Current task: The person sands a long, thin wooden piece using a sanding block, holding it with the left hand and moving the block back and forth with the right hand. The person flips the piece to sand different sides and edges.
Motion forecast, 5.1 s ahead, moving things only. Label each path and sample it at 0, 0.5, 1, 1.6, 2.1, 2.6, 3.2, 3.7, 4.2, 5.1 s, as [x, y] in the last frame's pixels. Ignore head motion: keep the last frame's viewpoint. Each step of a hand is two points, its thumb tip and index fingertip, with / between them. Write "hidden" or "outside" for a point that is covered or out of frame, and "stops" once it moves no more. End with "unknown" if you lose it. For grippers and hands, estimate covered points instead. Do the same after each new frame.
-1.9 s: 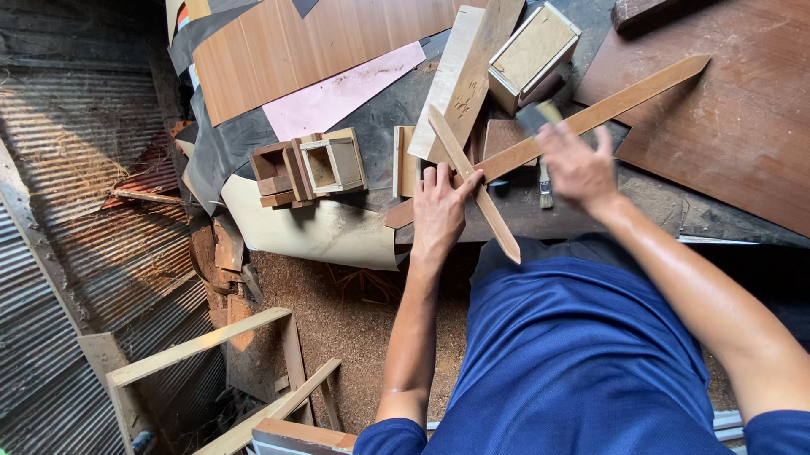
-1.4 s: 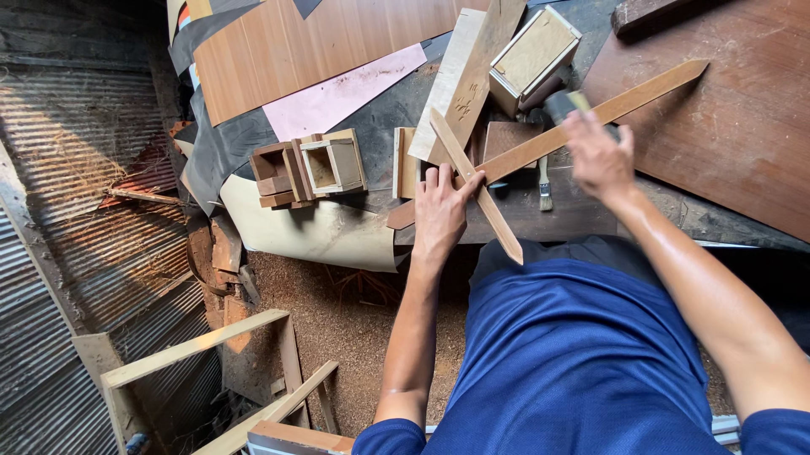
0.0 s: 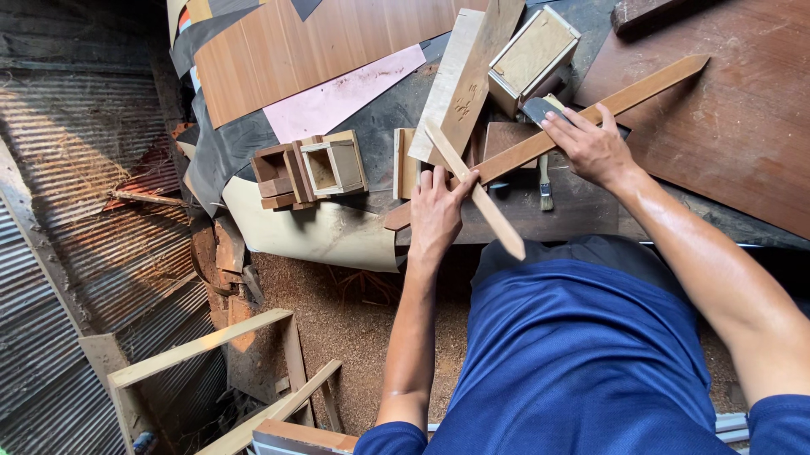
wooden sword with crossguard: [542, 144] [534, 146] [533, 163] [534, 143] [531, 150] [543, 145] [531, 142] [528, 147] [525, 157] [522, 166]
dark gray sanding block: [551, 120] [538, 124] [525, 142] [597, 76] [533, 128] [560, 98] [534, 135] [550, 113] [669, 53] [700, 54]
left hand: [450, 197]/[476, 169] [490, 176]/[493, 136] [522, 191]/[510, 156] [507, 181]/[503, 150] [493, 184]/[498, 152] [495, 191]/[494, 157] [485, 187]/[483, 155] [484, 190]/[483, 157] [487, 198]/[486, 164] [481, 196]/[485, 168]
right hand: [565, 140]/[547, 121] [548, 145]/[532, 131] [538, 167]/[523, 149] [585, 127]/[573, 89] [528, 178]/[528, 139] [558, 143]/[554, 108] [546, 169]/[532, 136] [558, 160]/[553, 131] [631, 95]/[631, 58] [679, 81]/[691, 46]

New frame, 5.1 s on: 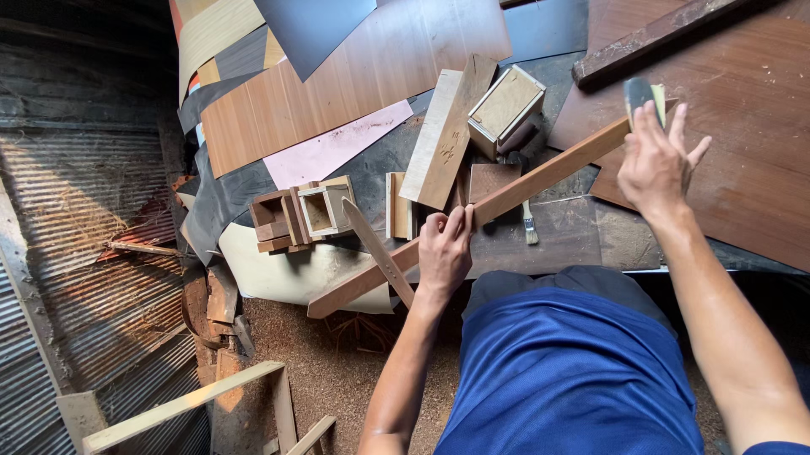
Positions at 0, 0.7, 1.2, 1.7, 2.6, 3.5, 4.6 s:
wooden sword with crossguard: [501, 202] [517, 197] [532, 188] [531, 165] [537, 161] [543, 162] [544, 170]
dark gray sanding block: [644, 105] [519, 178] [547, 164] [546, 157] [545, 153] [476, 172] [487, 170]
left hand: [466, 231]/[467, 205] [490, 214]/[501, 191] [514, 209]/[526, 184] [506, 224]/[514, 207] [447, 194]/[452, 176] [470, 188]/[470, 174] [470, 182]/[466, 194]
right hand: [630, 127]/[636, 99] [525, 215]/[517, 189] [550, 196]/[544, 167] [563, 164]/[550, 157] [554, 170]/[541, 161] [488, 212]/[471, 187] [503, 215]/[478, 181]

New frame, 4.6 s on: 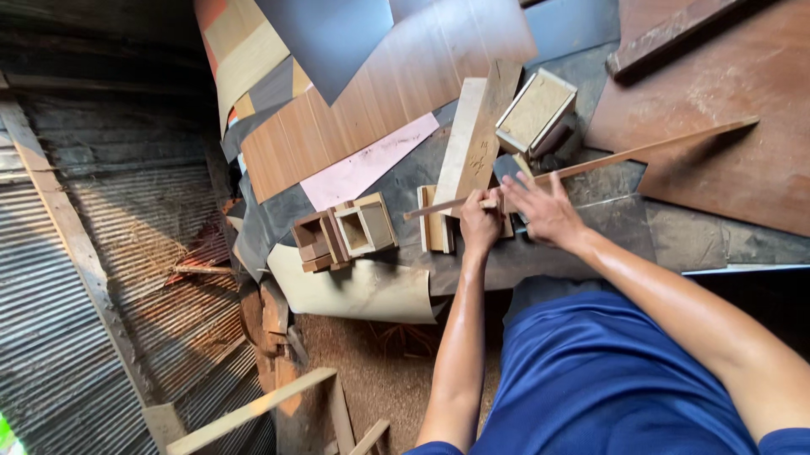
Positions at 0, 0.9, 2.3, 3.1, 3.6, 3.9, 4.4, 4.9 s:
wooden sword with crossguard: [573, 171] [578, 166] [557, 164] stops
dark gray sanding block: [514, 174] [524, 170] [577, 142] [639, 129] [651, 127] [574, 148] [588, 145] [587, 145]
left hand: [497, 189]/[494, 201] [496, 192]/[487, 179] [489, 191]/[476, 174] [486, 195]/[471, 176] [485, 195]/[470, 176] stops
right hand: [534, 218]/[505, 186] [540, 210]/[512, 177] [568, 182]/[563, 143] [620, 171]/[619, 128] [619, 161]/[629, 122] [586, 199]/[571, 155] [592, 192]/[578, 145] [590, 187]/[579, 147]

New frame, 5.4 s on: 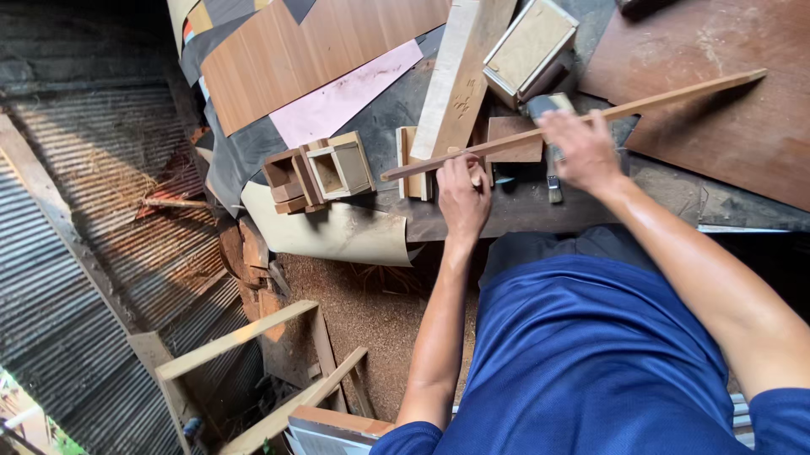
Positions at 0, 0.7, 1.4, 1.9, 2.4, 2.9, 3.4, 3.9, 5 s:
wooden sword with crossguard: [564, 126] [577, 125] [576, 116] [588, 120] [587, 129] [595, 117] [595, 110] [573, 114] [588, 119]
dark gray sanding block: [553, 116] [547, 124] [556, 100] [519, 133] [507, 147] [594, 75] [629, 56] [627, 75] [561, 145]
left hand: [479, 168]/[471, 155] [469, 198]/[449, 195] [503, 195]/[481, 167] [500, 195]/[483, 165] [502, 199]/[486, 169] [492, 204]/[475, 176] [494, 200]/[476, 172] [495, 195]/[475, 168] [501, 200]/[486, 170]
right hand: [558, 157]/[540, 120] [557, 143]/[539, 130] [563, 130]/[548, 122] [530, 186]/[521, 148] [517, 202]/[507, 170] [581, 144]/[574, 109] [607, 118]/[611, 72] [688, 93]/[657, 67] [569, 161]/[543, 148]

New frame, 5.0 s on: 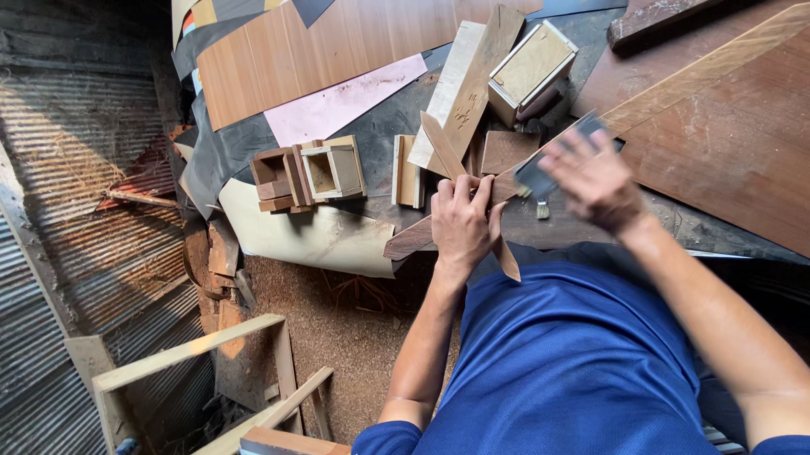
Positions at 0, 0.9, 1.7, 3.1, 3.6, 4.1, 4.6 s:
wooden sword with crossguard: [590, 131] [610, 114] [625, 118] [616, 135] [558, 165] [559, 162] [552, 166]
dark gray sanding block: [561, 158] [592, 135] [576, 163] [626, 119] [637, 123] [581, 168] [658, 100]
left hand: [502, 205]/[490, 173] [498, 204]/[485, 177] [501, 207]/[489, 181] [547, 203]/[527, 159] [529, 199]/[518, 171] stops
right hand: [567, 174]/[544, 159] [596, 160]/[575, 144] [574, 166]/[562, 162] [605, 141]/[589, 127] [621, 144]/[611, 129] [584, 186]/[565, 179] [626, 116]/[635, 98]

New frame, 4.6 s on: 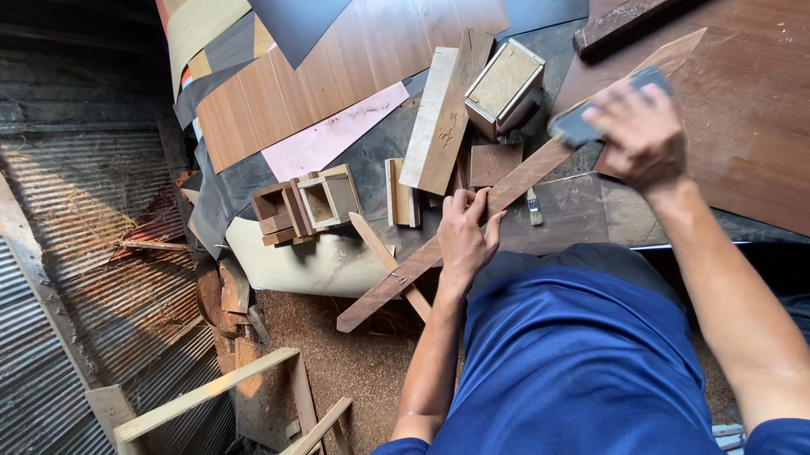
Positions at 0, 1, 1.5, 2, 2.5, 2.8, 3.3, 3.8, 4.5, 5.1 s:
wooden sword with crossguard: [521, 178] [517, 184] [515, 183] [521, 182] [514, 182] [517, 181] [522, 167] [536, 166] [513, 169] [508, 175]
dark gray sanding block: [609, 109] [578, 127] [605, 106] [575, 151] [630, 96] [609, 110] [596, 127] [634, 94] [550, 146] [603, 120]
left hand: [502, 215]/[487, 191] [496, 217]/[484, 192] [497, 211]/[483, 187] [500, 213]/[486, 187] [498, 213]/[485, 187] [499, 213]/[487, 186] [496, 208]/[484, 180] [500, 207]/[518, 177] [486, 196]/[494, 169] [488, 194]/[497, 166]
right hand: [583, 126]/[588, 109] [599, 113]/[579, 115] [604, 116]/[589, 115] [591, 142]/[571, 135] [609, 113]/[599, 110] [625, 108]/[604, 108] [598, 128]/[580, 123] [663, 107]/[639, 94] [553, 160]/[532, 160] [620, 137]/[592, 129]

